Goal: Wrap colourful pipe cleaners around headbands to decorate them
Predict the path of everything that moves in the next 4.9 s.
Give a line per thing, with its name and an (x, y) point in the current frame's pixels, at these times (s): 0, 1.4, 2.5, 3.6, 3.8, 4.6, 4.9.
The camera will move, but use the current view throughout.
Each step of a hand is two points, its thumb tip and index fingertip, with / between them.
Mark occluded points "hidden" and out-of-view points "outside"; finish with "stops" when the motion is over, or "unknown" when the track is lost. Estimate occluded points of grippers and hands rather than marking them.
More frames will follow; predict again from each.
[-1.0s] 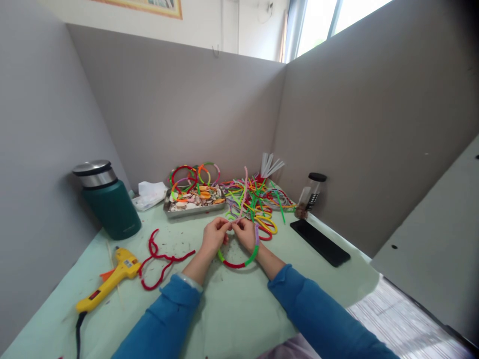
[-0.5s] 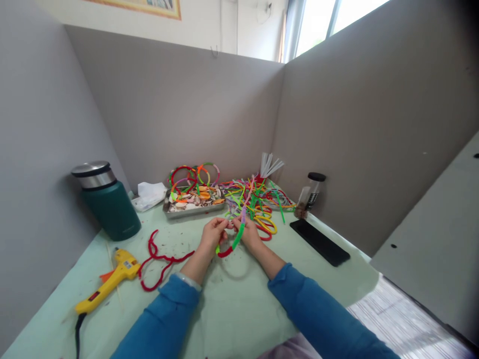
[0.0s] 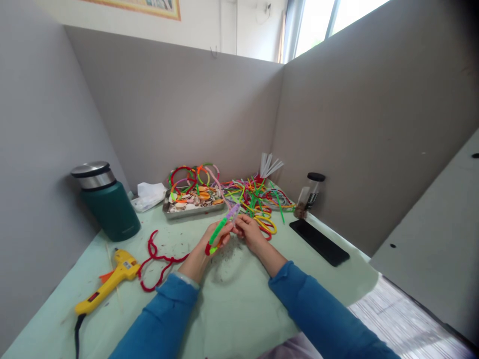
multicoloured wrapped headband: (212, 242) (233, 252) (229, 243) (234, 266) (234, 264) (222, 252) (221, 264)
pale pink pipe cleaner: (222, 191) (248, 245) hidden (252, 240) (252, 237) (231, 208) (234, 215)
left hand: (232, 224)/(237, 230) (231, 227)/(228, 230) (227, 221)/(225, 224) (231, 223)/(228, 225) (227, 222)/(227, 224) (230, 220)/(230, 224) (238, 225)/(235, 229)

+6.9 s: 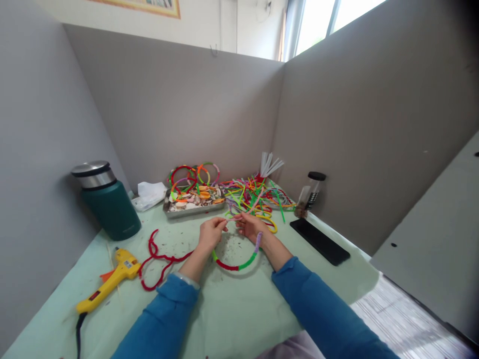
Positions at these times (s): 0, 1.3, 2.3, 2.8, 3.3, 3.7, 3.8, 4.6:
multicoloured wrapped headband: (230, 267) (222, 243) (236, 265) (232, 266) (224, 274) (224, 283) stops
pale pink pipe cleaner: (248, 212) (240, 207) (244, 205) (249, 203) (241, 200) (232, 200) (236, 200) (252, 205)
left hand: (227, 221)/(228, 223) (231, 219)/(231, 224) (232, 219)/(228, 223) (229, 219)/(227, 222) (234, 227)/(232, 229) (239, 235)/(235, 238) (240, 235)/(236, 239) (234, 231)/(231, 235)
right hand: (242, 212)/(237, 217) (235, 222)/(233, 228) (231, 225)/(233, 227) (232, 225)/(233, 226) (236, 219)/(235, 224) (235, 221)/(235, 228) (235, 221)/(235, 227) (241, 213)/(238, 217)

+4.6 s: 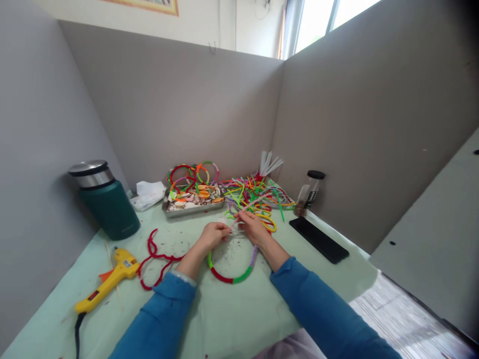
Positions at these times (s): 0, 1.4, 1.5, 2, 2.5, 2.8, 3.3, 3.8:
multicoloured wrapped headband: (225, 279) (228, 261) (228, 261) (228, 260) (228, 263) (226, 274) (229, 267) (227, 272)
pale pink pipe cleaner: (251, 203) (242, 212) (242, 212) (246, 210) (245, 213) (246, 218) (245, 214) (249, 211)
left hand: (233, 230)/(230, 234) (226, 218)/(223, 224) (226, 219)/(223, 225) (224, 218)/(222, 221) (228, 218)/(227, 220) (233, 223)/(233, 224) (229, 219)/(230, 222) (231, 221)/(228, 223)
right hand: (240, 212)/(237, 216) (229, 228)/(227, 231) (229, 228)/(227, 231) (235, 219)/(231, 221) (242, 214)/(240, 217) (241, 215)/(239, 216) (234, 223)/(231, 223) (234, 223)/(233, 224)

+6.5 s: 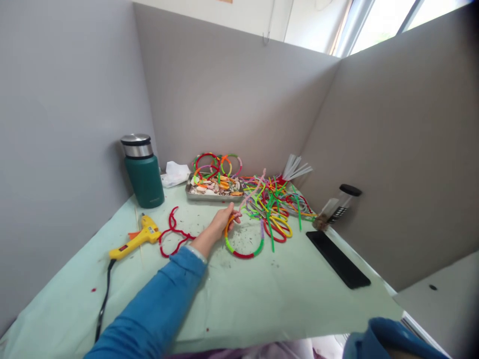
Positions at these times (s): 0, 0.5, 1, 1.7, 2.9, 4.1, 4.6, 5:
multicoloured wrapped headband: (243, 256) (243, 256) (242, 256) (234, 270) (240, 262) stops
pale pink pipe cleaner: (253, 192) (255, 193) (249, 189) (267, 208) (265, 201) (257, 197) (255, 198) (248, 205)
left hand: (234, 203)/(240, 217) (238, 213)/(241, 218) (243, 216)/(240, 217) (248, 225)/(243, 225) (246, 220)/(242, 221) stops

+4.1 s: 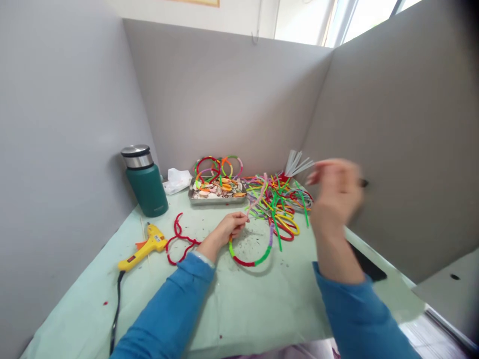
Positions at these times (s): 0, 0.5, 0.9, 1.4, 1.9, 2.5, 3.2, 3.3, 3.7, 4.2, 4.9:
multicoloured wrapped headband: (245, 263) (246, 262) (248, 261) (252, 263) (254, 263) (253, 261) (248, 272) (248, 273) stops
pale pink pipe cleaner: (259, 197) (257, 199) (251, 207) (265, 224) (268, 227) (271, 224) (269, 210) (270, 209) (274, 208) stops
left hand: (249, 221)/(246, 223) (249, 220)/(245, 222) (250, 222)/(248, 224) (248, 222)/(246, 224) (250, 218)/(245, 221) (250, 215)/(243, 220) (255, 224)/(249, 227) (256, 224)/(250, 227) stops
right hand: (330, 246)/(305, 235) (261, 216)/(253, 212) (251, 221)/(249, 213) (251, 221)/(248, 221) (253, 219)/(250, 221) (250, 219)/(251, 223) (255, 215)/(255, 223) (255, 216)/(255, 223) (257, 216)/(256, 221) stops

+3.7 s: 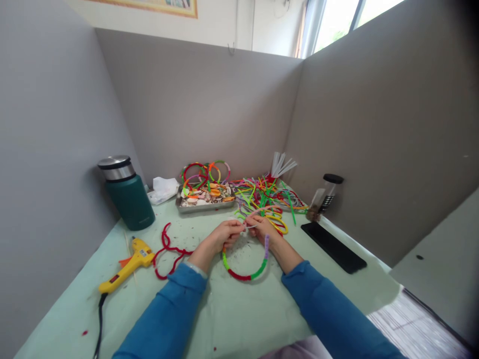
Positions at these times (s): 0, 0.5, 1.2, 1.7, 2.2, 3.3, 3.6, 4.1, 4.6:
multicoloured wrapped headband: (240, 277) (239, 281) (242, 280) (245, 276) (245, 274) (246, 264) (245, 264) (243, 269) (241, 273)
left hand: (247, 228)/(242, 230) (248, 230)/(243, 233) (247, 229)/(243, 231) (245, 229)/(243, 231) (243, 228)/(240, 230) (240, 220)/(235, 225) (240, 218)/(236, 225) (242, 220)/(237, 227) (245, 223)/(240, 230)

